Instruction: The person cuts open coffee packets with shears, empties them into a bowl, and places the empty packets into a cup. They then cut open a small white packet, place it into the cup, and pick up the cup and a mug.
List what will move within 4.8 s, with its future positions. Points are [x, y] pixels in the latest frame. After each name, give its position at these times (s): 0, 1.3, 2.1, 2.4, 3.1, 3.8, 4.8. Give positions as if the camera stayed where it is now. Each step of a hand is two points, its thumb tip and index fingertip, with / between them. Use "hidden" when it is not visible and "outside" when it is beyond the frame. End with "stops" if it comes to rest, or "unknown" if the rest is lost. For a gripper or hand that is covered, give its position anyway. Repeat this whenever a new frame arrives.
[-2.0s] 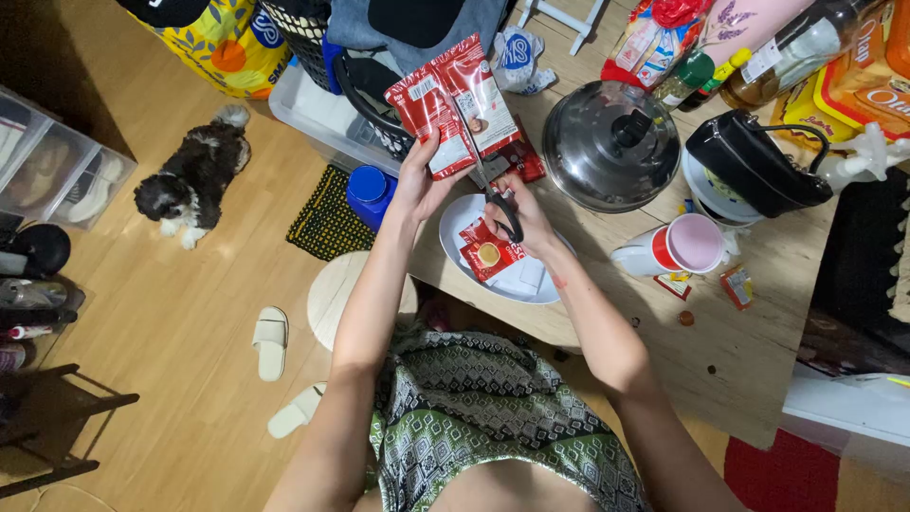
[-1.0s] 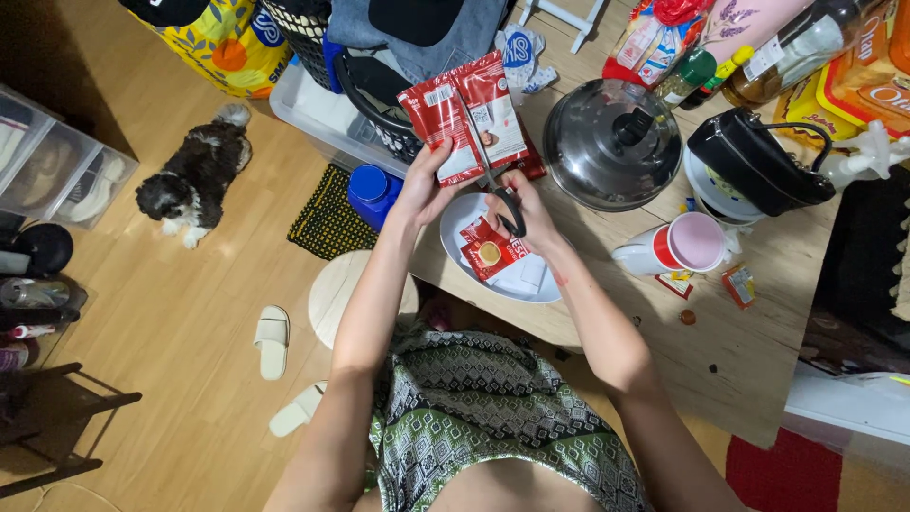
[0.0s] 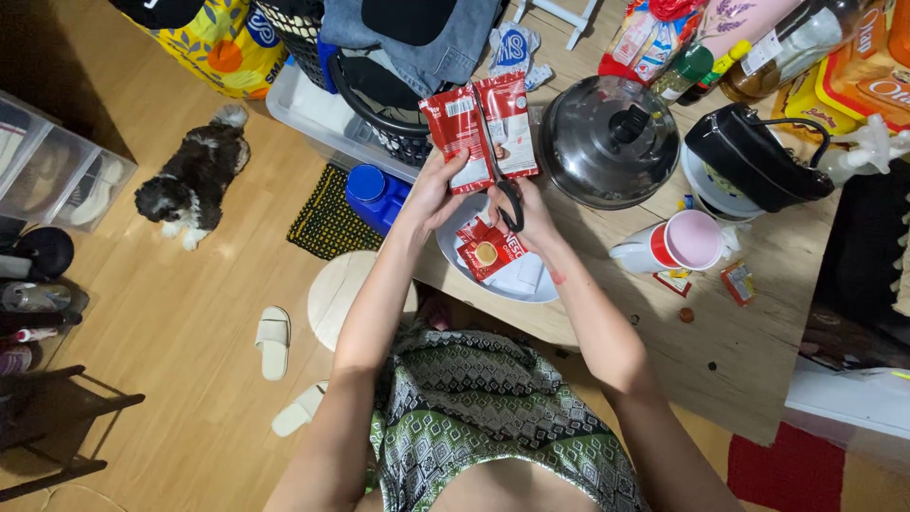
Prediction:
black-handled shears: [498, 174] [568, 191] [560, 207] [556, 216] [506, 211] [495, 206] [498, 207]
red Nescafe twin coffee packet: [481, 132] [495, 234] [491, 253] stops
red Nescafe twin coffee packet: hidden [473, 133] [479, 136] [481, 124] [423, 91] [440, 97] [454, 102]
left hand: [462, 150]/[471, 134] [483, 273]/[497, 257] [489, 162]/[486, 156] [466, 130]/[474, 131] [408, 108]/[412, 88] [421, 111]/[428, 94] [438, 120]/[445, 102]
right hand: [492, 186]/[492, 187] [560, 191]/[562, 194] [552, 211]/[570, 206] [548, 217]/[557, 208] [511, 231]/[509, 222] [493, 218]/[499, 213] [496, 219]/[501, 212]

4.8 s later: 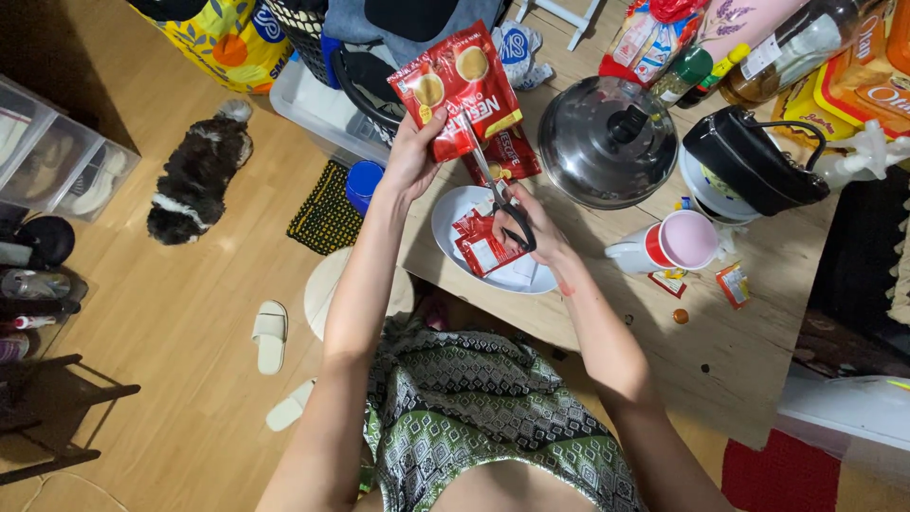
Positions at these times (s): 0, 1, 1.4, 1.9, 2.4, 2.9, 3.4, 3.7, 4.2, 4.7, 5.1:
right hand: [497, 211]/[501, 205] [496, 210]/[501, 206] [496, 208]/[501, 202] [495, 206]/[499, 201] [494, 209]/[498, 203] [506, 212]/[506, 184] [500, 214]/[516, 194] [500, 215]/[515, 195] [502, 212]/[517, 194] [501, 210]/[514, 193] [496, 205]/[511, 190]

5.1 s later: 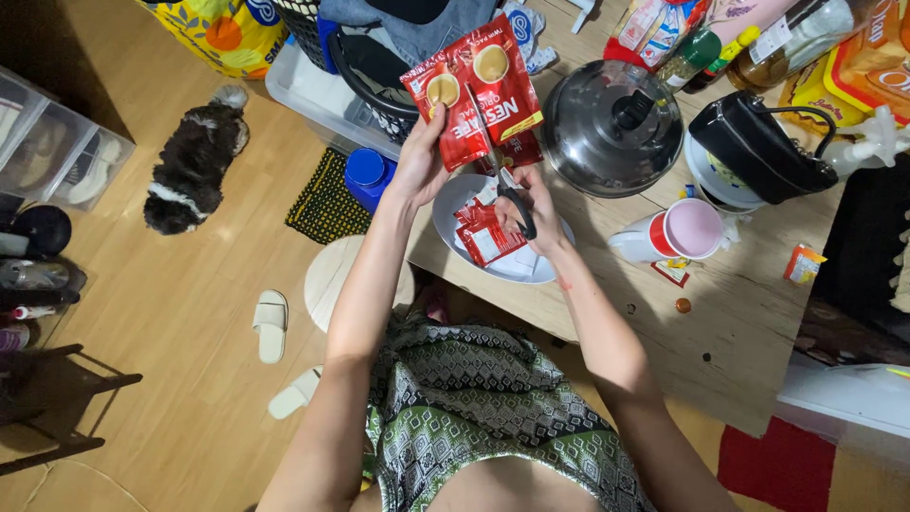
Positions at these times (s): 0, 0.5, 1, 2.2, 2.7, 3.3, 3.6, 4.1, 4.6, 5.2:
black-handled shears: [505, 186] [503, 185] [500, 178] [500, 200] [582, 187] [577, 212] [565, 228] [509, 202] [494, 192] [499, 190]
red Nescafe twin coffee packet: [472, 92] [473, 92] [479, 101] [470, 89] [498, 215] [487, 246] stops
red Nescafe twin coffee packet: [515, 148] [515, 148] [515, 148] [515, 148] [515, 148] [522, 155] [522, 118] [451, 67] [425, 86] [445, 81]
left hand: [435, 106]/[454, 89] [434, 106]/[452, 90] [445, 113]/[464, 99] [460, 103]/[462, 84] [483, 217]/[480, 198] [493, 166]/[474, 116] [494, 124]/[495, 119] [426, 74]/[441, 60] [408, 88]/[422, 74] [426, 88]/[440, 79]
right hand: [499, 199]/[514, 184] [494, 202]/[513, 184] [494, 193]/[513, 183] [489, 209]/[501, 197] [572, 189]/[579, 189] [567, 208]/[580, 208] [553, 226]/[572, 219] [507, 221]/[518, 206] [491, 209]/[506, 196] [493, 208]/[512, 194]

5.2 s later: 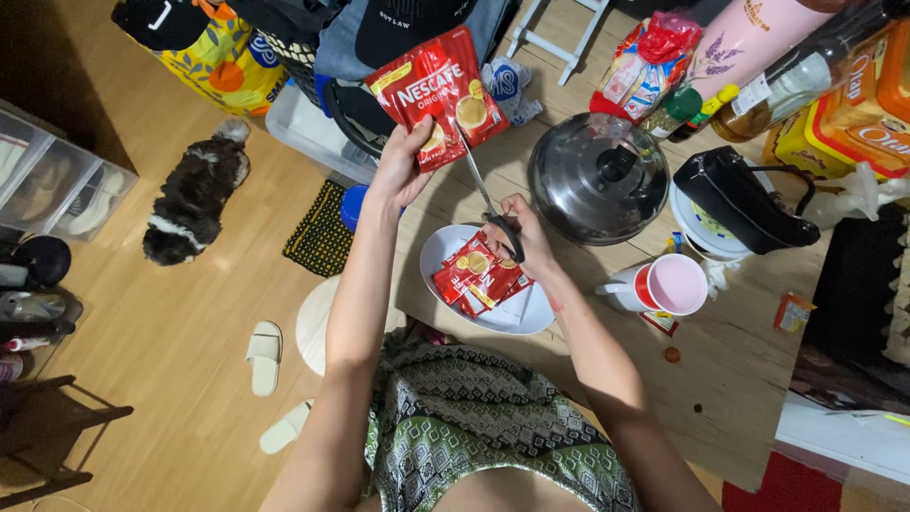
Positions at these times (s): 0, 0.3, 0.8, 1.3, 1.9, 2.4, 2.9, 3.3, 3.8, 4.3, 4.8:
black-handled shears: [492, 210] [487, 210] [484, 203] [487, 196] [495, 186] [516, 184] [545, 188] [542, 205] [555, 173] [525, 157] [544, 149]
red Nescafe twin coffee packet: [438, 98] [444, 102] [454, 113] [461, 119] [476, 134] [490, 144] [498, 149] [466, 122] [444, 169] [458, 201] [477, 214]
left hand: [423, 115]/[437, 107] [431, 121]/[441, 113] [441, 130]/[454, 122] [447, 139]/[456, 125] [459, 152]/[468, 133] [470, 162]/[479, 140] [475, 166]/[481, 145] [468, 142]/[467, 128] [442, 183]/[441, 175] [453, 226]/[447, 211] [455, 233]/[443, 205]
right hand: [486, 226]/[504, 214] [486, 225]/[504, 211] [485, 219]/[505, 204] [486, 215]/[506, 203] [485, 204]/[498, 194] [484, 201]/[492, 207] [485, 205]/[488, 214] [487, 228]/[506, 222] [521, 199]/[529, 158] [513, 185]/[512, 146] [490, 176]/[498, 155]

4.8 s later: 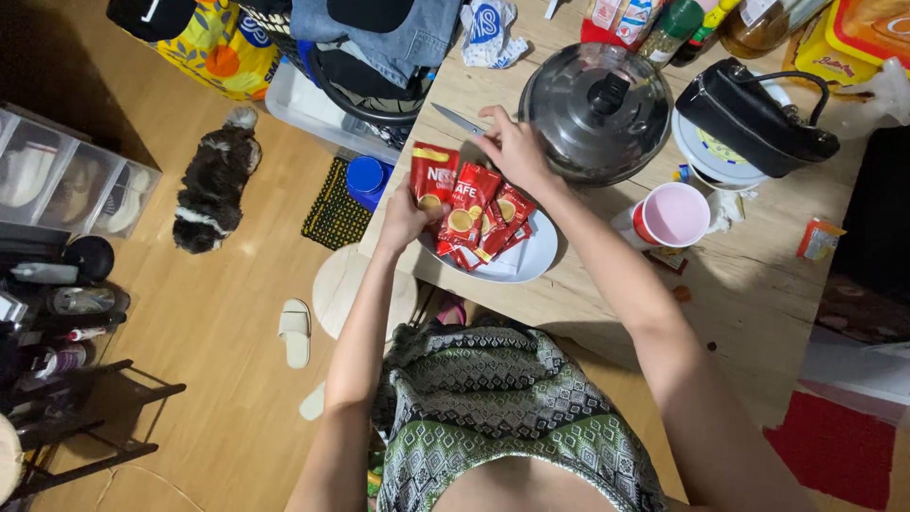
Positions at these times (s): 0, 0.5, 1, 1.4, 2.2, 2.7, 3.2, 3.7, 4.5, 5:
black-handled shears: [476, 129] [499, 154] stops
red Nescafe twin coffee packet: [496, 223] [496, 223] [496, 223] [496, 223] [496, 223] [496, 223] [496, 223] [496, 223] [507, 219] [473, 181]
red Nescafe twin coffee packet: [451, 191] [445, 177] [453, 164] [431, 158] [469, 184] [445, 165] [450, 154] [478, 144] [444, 165] [463, 164]
left hand: [446, 205]/[431, 177] [441, 179]/[437, 159] [457, 170]/[451, 147] [422, 156]/[427, 144] [475, 188]/[480, 170] [450, 167]/[446, 154] [451, 158]/[449, 148] [450, 139]/[477, 141] [446, 166]/[441, 151] [472, 169]/[464, 153]
right hand: [476, 139]/[481, 114] [477, 188]/[474, 143] [484, 199]/[501, 149] [513, 174]/[518, 133] [491, 187]/[481, 136] [543, 172]/[523, 131] [495, 157]/[520, 126] [503, 144]/[528, 114] [522, 212]/[515, 177] [495, 171]/[515, 146]

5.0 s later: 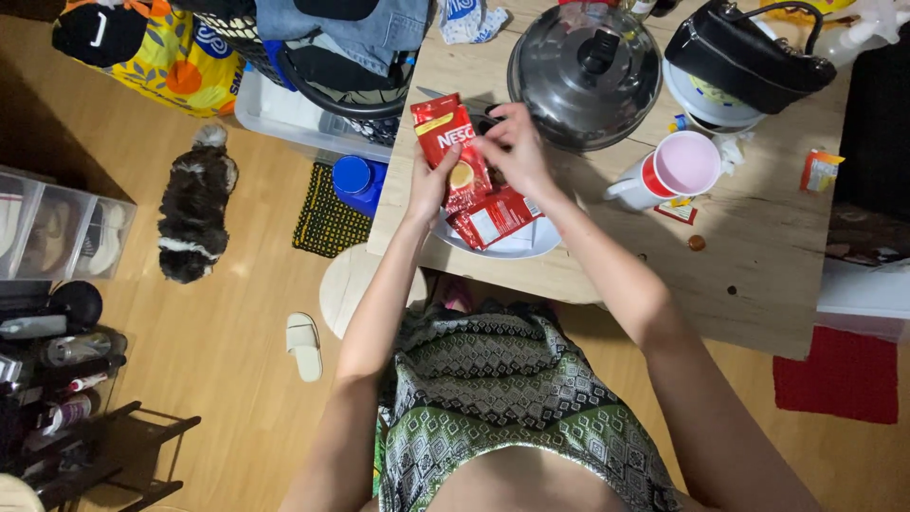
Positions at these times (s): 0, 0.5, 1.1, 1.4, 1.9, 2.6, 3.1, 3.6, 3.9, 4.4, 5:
red Nescafe twin coffee packet: [496, 219] [498, 200] [513, 147] [501, 123] [498, 131] [487, 120] [450, 137] [441, 162] [434, 155] [423, 156] hidden
red Nescafe twin coffee packet: [454, 154] [425, 153] [435, 153] hidden hidden hidden hidden hidden hidden hidden hidden
red Nescafe twin coffee packet: [445, 142] [421, 147] [446, 160] [461, 156] [452, 145] [442, 137] [447, 141] [436, 161] [431, 158] [423, 154] [416, 155]
single red Nescafe sachet: hidden hidden [488, 212] [488, 212] [488, 212] [488, 212] [488, 212] [495, 204] [507, 177] [478, 165] [434, 166]
left hand: [455, 145]/[445, 131] [426, 145]/[413, 134] [442, 149]/[429, 135] [432, 137]/[448, 132] [468, 151]/[453, 128] [453, 140]/[440, 124] [464, 140]/[455, 126] [449, 165]/[443, 149] [442, 156]/[435, 140] [432, 149]/[428, 134] [436, 158]/[434, 147]
right hand: [479, 144]/[496, 115] [506, 213]/[492, 179] [538, 140]/[533, 108] [526, 119]/[527, 88] [520, 124]/[531, 97] [515, 123]/[530, 86] [513, 128]/[530, 101] [524, 181]/[524, 153] [522, 163]/[516, 127] [468, 126]/[461, 85] [488, 126]/[499, 97]

